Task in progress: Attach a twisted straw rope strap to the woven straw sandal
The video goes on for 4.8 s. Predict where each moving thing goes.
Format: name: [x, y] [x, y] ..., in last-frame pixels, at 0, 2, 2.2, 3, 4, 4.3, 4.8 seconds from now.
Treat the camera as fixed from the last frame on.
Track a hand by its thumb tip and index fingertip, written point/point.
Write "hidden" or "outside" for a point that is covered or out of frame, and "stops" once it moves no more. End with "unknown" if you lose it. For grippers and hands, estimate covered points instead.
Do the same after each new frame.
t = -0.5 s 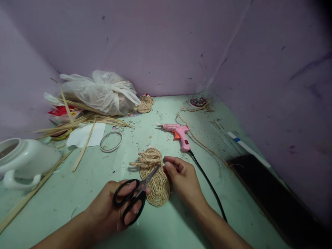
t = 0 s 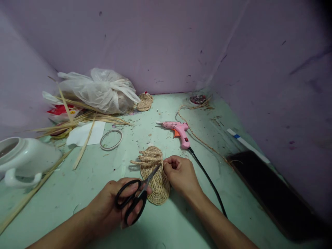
woven straw sandal with rope straps: [155, 175] [153, 176] [153, 176] [145, 174] [139, 184] [137, 189] [135, 192]
black-handled scissors: [142, 187] hidden hidden [90, 162] stops
right hand: [165, 166]/[162, 168] [167, 166]/[161, 167] [166, 165]/[160, 162] [155, 164]/[156, 165] [156, 174]/[154, 176] [156, 182]/[152, 182] [156, 183]/[155, 187]

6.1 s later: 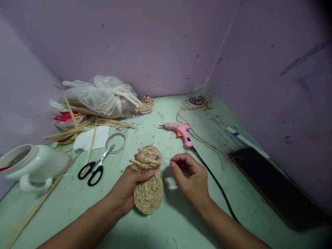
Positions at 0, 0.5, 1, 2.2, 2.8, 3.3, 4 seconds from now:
woven straw sandal with rope straps: [148, 180] [155, 181] [159, 180] [162, 187] [163, 189] [162, 190] [162, 192]
left hand: [156, 173]/[157, 165] [160, 180]/[163, 166] [161, 181]/[167, 173] [160, 184]/[163, 186] [161, 179]/[167, 184] [162, 180]/[166, 186] [156, 180]/[160, 189]
right hand: [169, 166]/[169, 163] [167, 166]/[175, 169] [169, 176]/[162, 168] [162, 177]/[156, 169] [164, 176]/[162, 178] [165, 177]/[164, 181] [162, 178]/[160, 183]

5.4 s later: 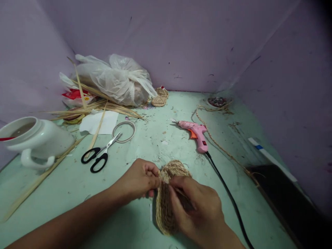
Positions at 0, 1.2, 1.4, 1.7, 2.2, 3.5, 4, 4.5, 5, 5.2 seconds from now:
woven straw sandal with rope straps: [170, 196] [173, 184] [174, 187] [176, 191] [177, 193] [177, 193] [174, 189] [173, 183] stops
left hand: [162, 182]/[160, 183] [164, 171]/[160, 172] [166, 174]/[161, 172] [165, 182]/[162, 181] [165, 182]/[163, 184] [164, 184]/[160, 185] [159, 188]/[160, 190] [159, 189]/[164, 192] [162, 187]/[160, 188] [164, 188]/[161, 187]
right hand: [176, 190]/[170, 189] [179, 176]/[178, 157] [171, 175]/[176, 159] [169, 178]/[178, 157] [170, 180]/[178, 158] [168, 183]/[180, 153] [171, 185]/[176, 155] stops

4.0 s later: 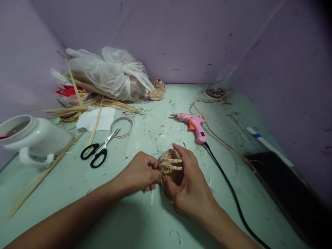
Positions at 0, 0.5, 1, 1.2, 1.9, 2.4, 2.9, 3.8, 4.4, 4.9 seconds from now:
woven straw sandal with rope straps: [173, 179] [171, 173] [172, 173] [171, 173] [173, 174] [171, 171] [171, 171] [174, 177] [174, 177] [173, 181]
left hand: [158, 178]/[159, 181] [157, 180]/[163, 182] [161, 178]/[159, 179] [162, 179]/[160, 177] [163, 177]/[162, 179] [161, 177]/[160, 176] [163, 176]/[161, 176] [163, 166]/[161, 164] stops
right hand: [170, 175]/[173, 147] [171, 178]/[173, 146] [172, 176]/[173, 146] [170, 176]/[172, 147] [175, 175]/[173, 146] [173, 175]/[170, 148] [170, 174]/[170, 149] [178, 165]/[191, 140] [172, 183]/[166, 184] [176, 173]/[170, 171]

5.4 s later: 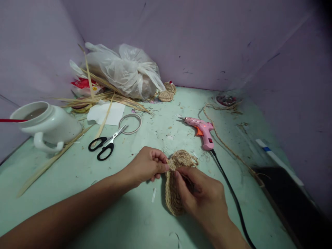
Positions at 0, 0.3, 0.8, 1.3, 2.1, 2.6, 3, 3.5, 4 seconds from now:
woven straw sandal with rope straps: [178, 182] [178, 182] [179, 183] [164, 194] [168, 195] [172, 178] [173, 176] [171, 177] [166, 176]
black-handled scissors: [109, 141] [109, 141] [109, 141] [109, 141] [109, 141] [110, 140] [111, 138] [110, 136] [142, 156]
left hand: [170, 168]/[167, 166] [170, 170]/[167, 167] [166, 174]/[171, 169] [167, 178]/[173, 173] [171, 179]/[169, 184] [96, 141]/[97, 143] [109, 143]/[108, 139] [104, 146]/[100, 134] [145, 166]/[141, 151]
right hand: [178, 176]/[175, 175] [177, 175]/[174, 175] [210, 155]/[207, 144] [172, 180]/[174, 177] [177, 181]/[175, 180] [184, 169]/[181, 169] [184, 165]/[180, 167] [185, 174]/[171, 169] [179, 186]/[172, 165]

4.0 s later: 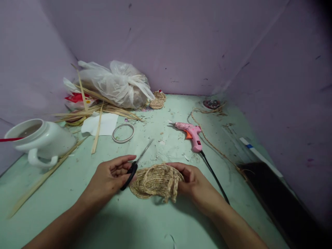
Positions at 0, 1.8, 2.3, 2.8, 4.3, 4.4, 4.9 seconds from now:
black-handled scissors: [135, 164] [142, 200] [142, 201] [141, 202] [146, 194] [152, 199] [155, 195]
left hand: [137, 173]/[135, 159] [136, 218]/[148, 219] unknown
right hand: [168, 189]/[163, 169] [165, 173]/[166, 167] [166, 176]/[168, 171] [168, 178]/[165, 173] [171, 177]/[168, 173] [170, 178]/[167, 174] [168, 175]/[168, 172]

